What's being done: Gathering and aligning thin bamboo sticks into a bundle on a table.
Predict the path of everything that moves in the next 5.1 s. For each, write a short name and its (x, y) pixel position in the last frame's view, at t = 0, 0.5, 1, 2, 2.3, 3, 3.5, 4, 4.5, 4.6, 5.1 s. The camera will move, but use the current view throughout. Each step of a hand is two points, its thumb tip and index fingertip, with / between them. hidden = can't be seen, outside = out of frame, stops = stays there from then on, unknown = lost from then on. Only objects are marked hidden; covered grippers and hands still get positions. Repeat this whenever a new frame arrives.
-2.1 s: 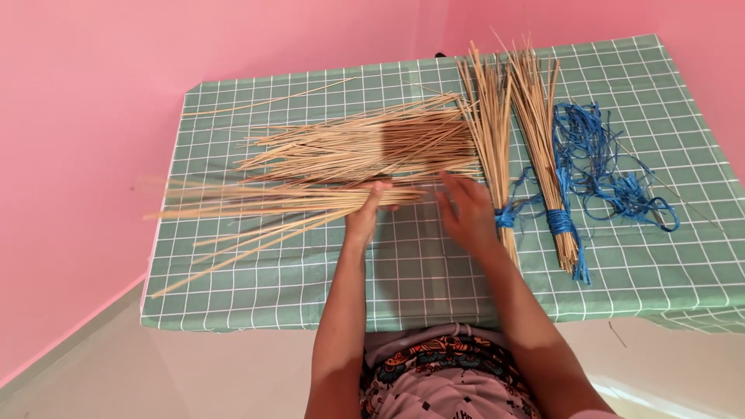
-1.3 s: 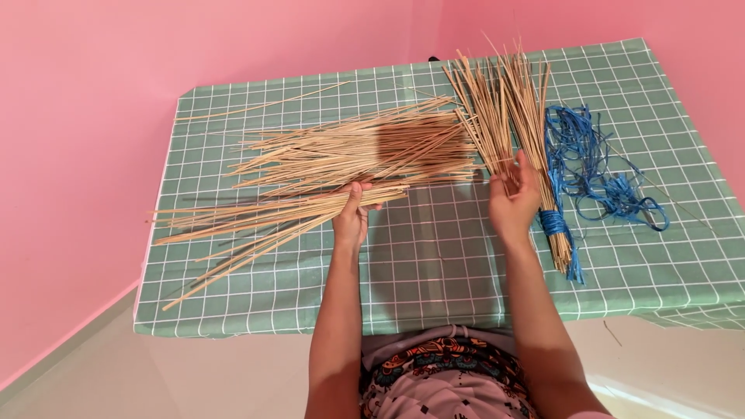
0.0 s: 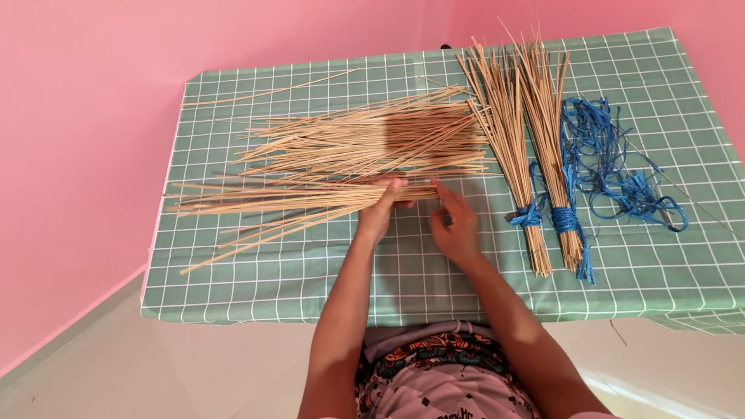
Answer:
single thin bamboo stick: hidden hidden hidden hidden hidden (372, 167) (498, 146) (453, 179) hidden hidden hidden
left hand: (394, 181)/(402, 182) (397, 181)/(412, 192) (391, 186)/(404, 179) (382, 175)/(402, 187) (384, 176)/(403, 188) (378, 175)/(397, 183) (374, 175)/(395, 181) (376, 174)/(382, 156) (384, 176)/(398, 178) (381, 174)/(394, 176) (376, 173)/(389, 174)
right hand: (439, 213)/(436, 180) (431, 204)/(429, 194) (444, 198)/(439, 192) (458, 171)/(453, 170) (454, 171)/(444, 167) (453, 165)/(443, 161) (605, 134)/(598, 137) (488, 173)/(481, 171) (437, 178)/(427, 174) (438, 176)/(437, 162) (502, 181)/(522, 147)

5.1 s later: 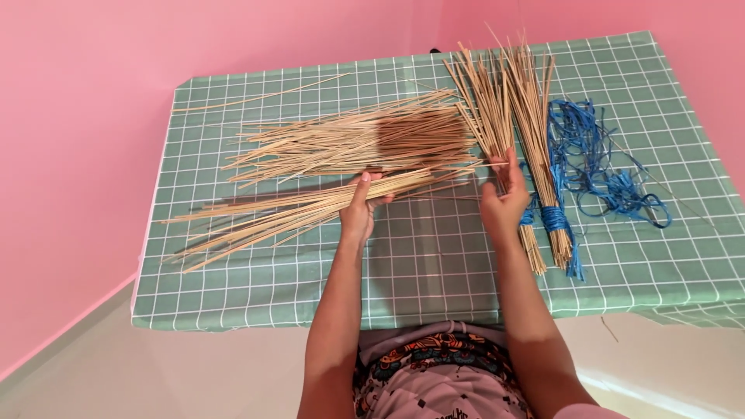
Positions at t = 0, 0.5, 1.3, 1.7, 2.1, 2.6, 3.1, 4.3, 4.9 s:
single thin bamboo stick: hidden hidden hidden (412, 163) (400, 182) (372, 178) hidden hidden hidden
left hand: (366, 176)/(379, 177) (373, 178)/(389, 188) (362, 179)/(380, 191) (374, 181)/(392, 182) (377, 179)/(386, 171) (354, 174)/(369, 176) (370, 178)/(380, 181) (360, 176)/(376, 186) (360, 177)/(375, 187)
right hand: (490, 181)/(508, 148) (442, 202)/(436, 168) (426, 176)/(425, 172) (456, 157)/(445, 153) (444, 184)/(431, 174) (454, 173)/(489, 142) (432, 202)/(430, 166) (455, 182)/(453, 182) (480, 176)/(477, 177)

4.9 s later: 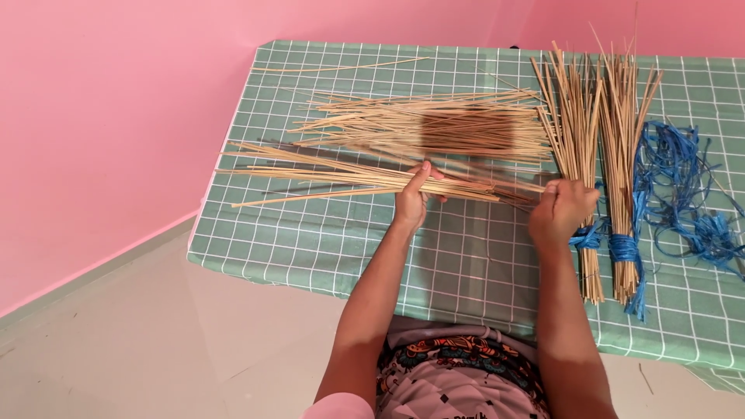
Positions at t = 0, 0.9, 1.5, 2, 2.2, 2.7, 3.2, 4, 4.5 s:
left hand: (423, 164)/(436, 176) (439, 170)/(452, 175) (426, 165)/(440, 170) (435, 170)/(446, 174) (433, 169)/(444, 173) (429, 167)/(446, 178) (429, 167)/(446, 179) (441, 172)/(446, 176) (444, 173)/(454, 178)
right hand: (551, 187)/(547, 188) (512, 186)/(505, 179) (528, 190)/(567, 160) (500, 205)/(508, 164) (495, 205)/(507, 166) (495, 193)/(500, 170) (490, 197)/(491, 178) (494, 192)/(498, 180) (477, 199)/(476, 203)

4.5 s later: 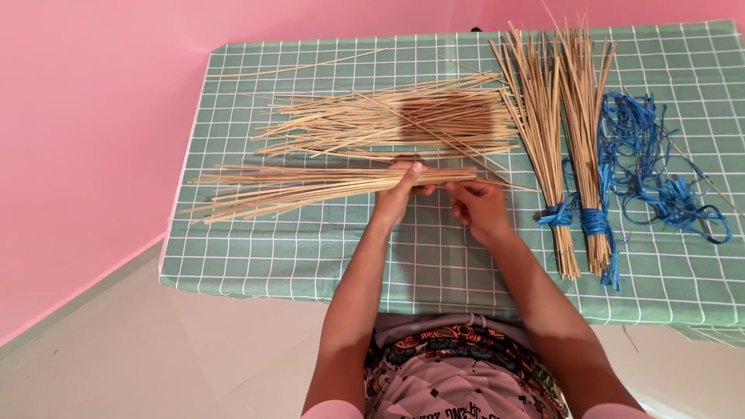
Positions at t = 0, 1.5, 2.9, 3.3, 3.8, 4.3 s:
left hand: (414, 164)/(425, 169) (401, 162)/(409, 167) (424, 172)/(434, 164) (414, 167)/(423, 168) (395, 158)/(407, 160) (404, 162)/(412, 163)
right hand: (450, 187)/(449, 191) (470, 185)/(472, 175) (483, 185)/(466, 165) (474, 176)/(484, 151) (498, 176)/(527, 145) (480, 195)/(470, 156)

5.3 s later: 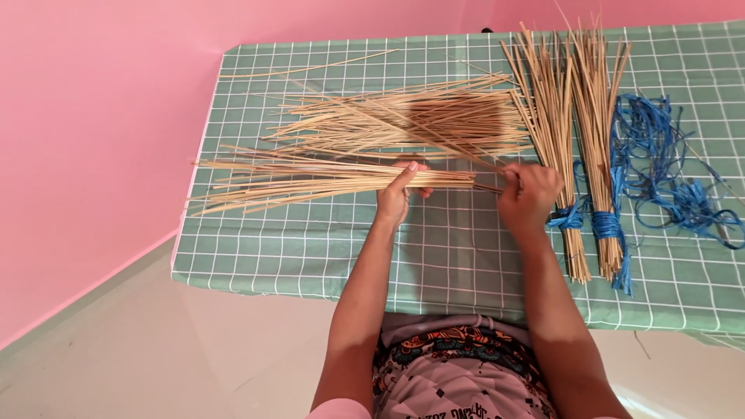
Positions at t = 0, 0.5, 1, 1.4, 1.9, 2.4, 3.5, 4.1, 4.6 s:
left hand: (411, 166)/(421, 168) (429, 171)/(435, 161) (410, 162)/(420, 162) (408, 160)/(416, 159) (412, 163)/(421, 162) (417, 169)/(428, 169) (419, 164)/(423, 162) (417, 164)/(425, 165) (429, 170)/(437, 167)
right hand: (508, 170)/(507, 169) (492, 181)/(484, 177) (503, 173)/(526, 148) (506, 180)/(527, 147) (479, 190)/(480, 177) (501, 175)/(498, 175) (490, 194)/(486, 161) (502, 173)/(503, 173) (490, 186)/(475, 174)

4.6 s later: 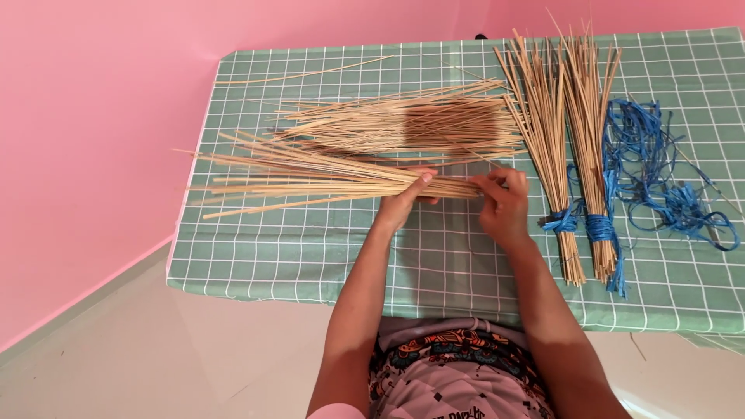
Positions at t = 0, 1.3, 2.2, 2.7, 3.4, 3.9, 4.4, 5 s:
untied bundle of thin bamboo sticks: (341, 180) (339, 174) (338, 180) (333, 175) (328, 181) (343, 148) (352, 149) (351, 145)
left hand: (426, 173)/(434, 170) (417, 170)/(425, 164) (410, 168)/(419, 164) (423, 171)/(431, 169) (439, 171)/(443, 167) (387, 134)/(395, 149) (384, 125)/(388, 161) (423, 148)/(424, 137)
right hand: (486, 189)/(472, 176) (496, 181)/(488, 175) (502, 190)/(519, 156) (488, 189)/(494, 143) (447, 189)/(448, 177) (465, 191)/(468, 188) (454, 182)/(463, 150) (471, 180)/(463, 166)

